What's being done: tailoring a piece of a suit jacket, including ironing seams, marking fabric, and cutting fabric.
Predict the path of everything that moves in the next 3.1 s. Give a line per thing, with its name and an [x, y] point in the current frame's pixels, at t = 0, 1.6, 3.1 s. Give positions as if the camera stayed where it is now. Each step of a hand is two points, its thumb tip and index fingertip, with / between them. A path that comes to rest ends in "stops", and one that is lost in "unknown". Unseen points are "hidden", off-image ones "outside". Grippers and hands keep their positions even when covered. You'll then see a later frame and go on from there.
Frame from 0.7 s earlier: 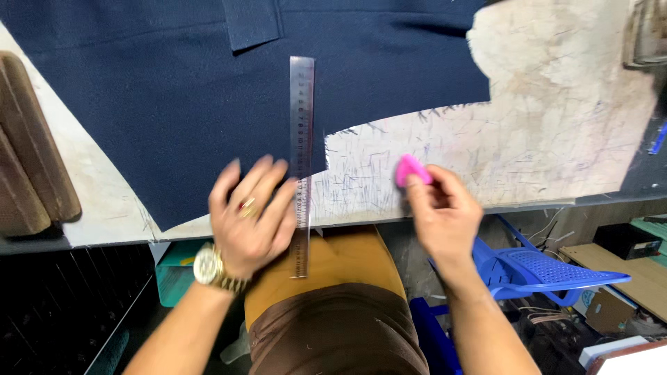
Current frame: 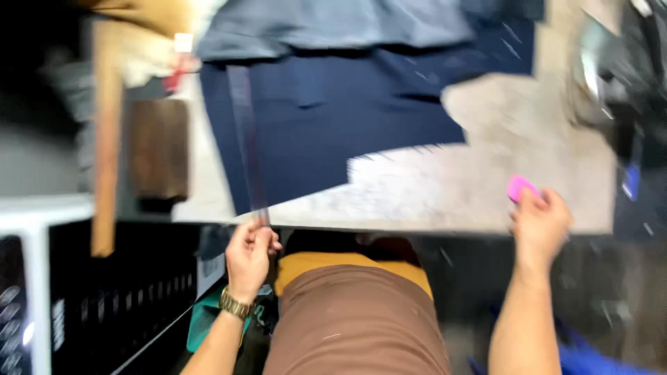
long translucent ruler: hidden [113, 131] [283, 170]
left hand: [266, 231]/[265, 225] [146, 189]/[140, 181] [253, 271]/[259, 268]
right hand: [526, 190]/[541, 189] [304, 117]/[321, 108] [230, 215]/[235, 234]

